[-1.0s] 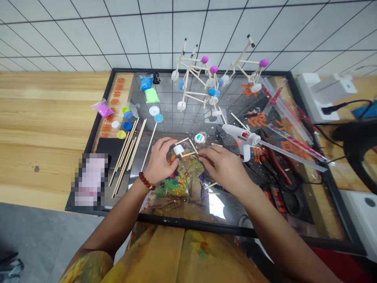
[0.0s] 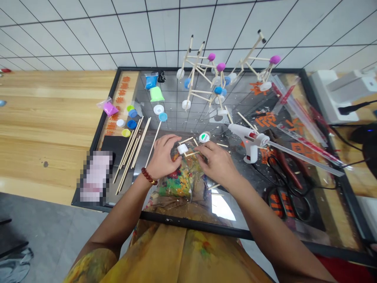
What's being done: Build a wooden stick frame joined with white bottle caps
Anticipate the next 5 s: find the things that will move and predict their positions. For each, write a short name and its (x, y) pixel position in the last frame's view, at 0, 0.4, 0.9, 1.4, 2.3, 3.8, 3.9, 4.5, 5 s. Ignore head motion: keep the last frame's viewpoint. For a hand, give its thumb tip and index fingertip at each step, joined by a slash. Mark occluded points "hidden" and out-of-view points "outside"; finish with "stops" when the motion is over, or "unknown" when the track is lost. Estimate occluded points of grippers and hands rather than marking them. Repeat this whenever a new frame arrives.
white bottle cap with attached sticks: (183, 149) (179, 146) (165, 134) (177, 147) stops
left hand: (179, 156)/(181, 140) (176, 153)/(177, 143) (166, 141)/(163, 132) (173, 152)/(177, 144) (174, 150)/(179, 144) (173, 150)/(181, 144) (174, 150)/(181, 144) (173, 152)/(181, 143) (175, 149)/(180, 144)
right hand: (200, 155)/(192, 151) (201, 148)/(195, 148) (194, 160)/(186, 156) (194, 157)/(189, 153) (193, 152)/(190, 156) (191, 152)/(188, 155) stops

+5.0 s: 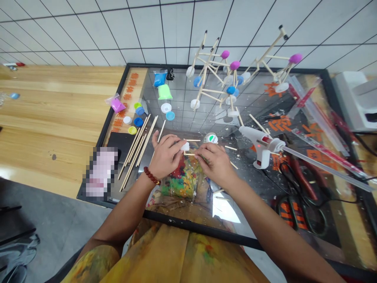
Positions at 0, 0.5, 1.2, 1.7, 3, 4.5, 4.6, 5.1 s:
short wooden stick: (219, 191) (219, 191) (219, 191) (219, 191) hidden (223, 159) stops
left hand: (181, 149)/(187, 144) (181, 149)/(187, 144) (171, 148)/(180, 139) (172, 146)/(183, 135) (172, 142)/(182, 136) (226, 167)/(234, 163) (228, 169)/(236, 166) (233, 174)/(228, 166)
right hand: (197, 155)/(192, 156) (196, 155)/(192, 157) (215, 165)/(212, 168) (229, 165)/(231, 167) (217, 169)/(216, 169) (225, 166)/(219, 163) (226, 166)/(220, 163) (227, 161)/(222, 160)

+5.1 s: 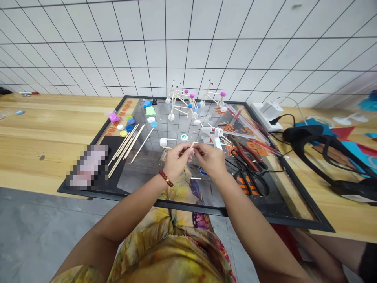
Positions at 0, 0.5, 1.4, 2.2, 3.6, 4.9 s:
short wooden stick: (192, 145) (198, 149) (195, 149) hidden (183, 157) (190, 171)
short wooden stick: (196, 178) (196, 178) (196, 178) (200, 178) (194, 148) (194, 149)
left hand: (196, 149)/(194, 147) (197, 151)/(198, 159) (199, 151)/(198, 154) (200, 160)/(207, 161) (188, 159)/(189, 155) (188, 172)/(191, 174)
right hand: (195, 149)/(192, 150) (199, 139)/(200, 146) (197, 140)/(200, 147) (206, 178)/(206, 182) (192, 146)/(194, 151) (193, 145)/(196, 147)

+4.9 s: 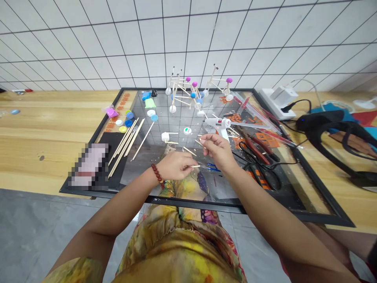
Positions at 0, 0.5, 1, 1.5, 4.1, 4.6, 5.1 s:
short wooden stick: (195, 166) (197, 162) hidden hidden (190, 173) stops
short wooden stick: (199, 142) (196, 145) (194, 151) hidden (196, 165) stops
long wooden stick: hidden hidden hidden hidden hidden (264, 94) (233, 153)
left hand: (192, 167)/(196, 169) (188, 163)/(193, 163) (190, 159)/(192, 161) (192, 163)/(189, 165) (145, 140)/(145, 136) (145, 128)/(147, 123) (212, 158)/(217, 159)
right hand: (197, 139)/(200, 141) (191, 146)/(193, 146) (191, 153)/(189, 151) (194, 160)/(192, 160) unknown

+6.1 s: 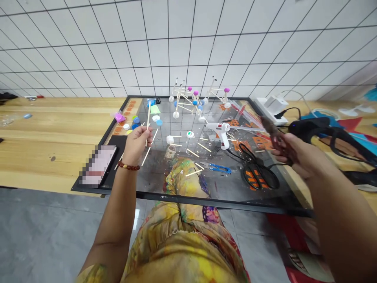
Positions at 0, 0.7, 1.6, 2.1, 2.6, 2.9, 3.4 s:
long wooden stick: (148, 123) (190, 140) (191, 148) (192, 150) (193, 132) (194, 115) (193, 106)
red-handled pliers: (277, 138) (216, 158) (213, 164) (216, 166) (212, 150) (201, 133) (199, 124)
left hand: (151, 129)/(153, 130) (189, 145)/(193, 147) (192, 150)/(194, 155) (196, 148)/(194, 158) (183, 133)/(185, 141) (171, 128)/(174, 134) (175, 132)/(178, 137)
right hand: (284, 132)/(281, 149) (220, 169)/(214, 171) (212, 174)/(213, 175) (213, 175)/(218, 171) (203, 153)/(210, 159) (191, 128)/(197, 137) (189, 118)/(194, 126)

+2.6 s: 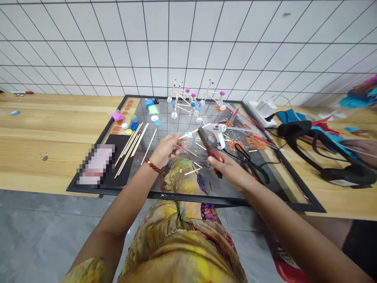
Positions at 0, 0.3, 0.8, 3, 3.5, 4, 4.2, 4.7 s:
long wooden stick: (192, 132) (193, 115) (191, 107) (190, 136) (191, 141) (191, 143) (190, 144) (187, 143)
red-handled pliers: (210, 149) (198, 133) (196, 125) (203, 156) (205, 160) (205, 160) (205, 161) (203, 155)
left hand: (182, 132)/(184, 141) (170, 127)/(173, 133) (174, 131)/(177, 136) (187, 147)/(185, 152) (187, 148)/(185, 157) (187, 148)/(185, 157) (190, 150)/(190, 156) (186, 148)/(187, 154)
right hand: (201, 152)/(208, 157) (189, 128)/(195, 137) (187, 119)/(192, 127) (199, 166)/(203, 162) (202, 171)/(205, 165) (203, 171)/(206, 166) (207, 170)/(206, 167) (214, 166)/(207, 161)

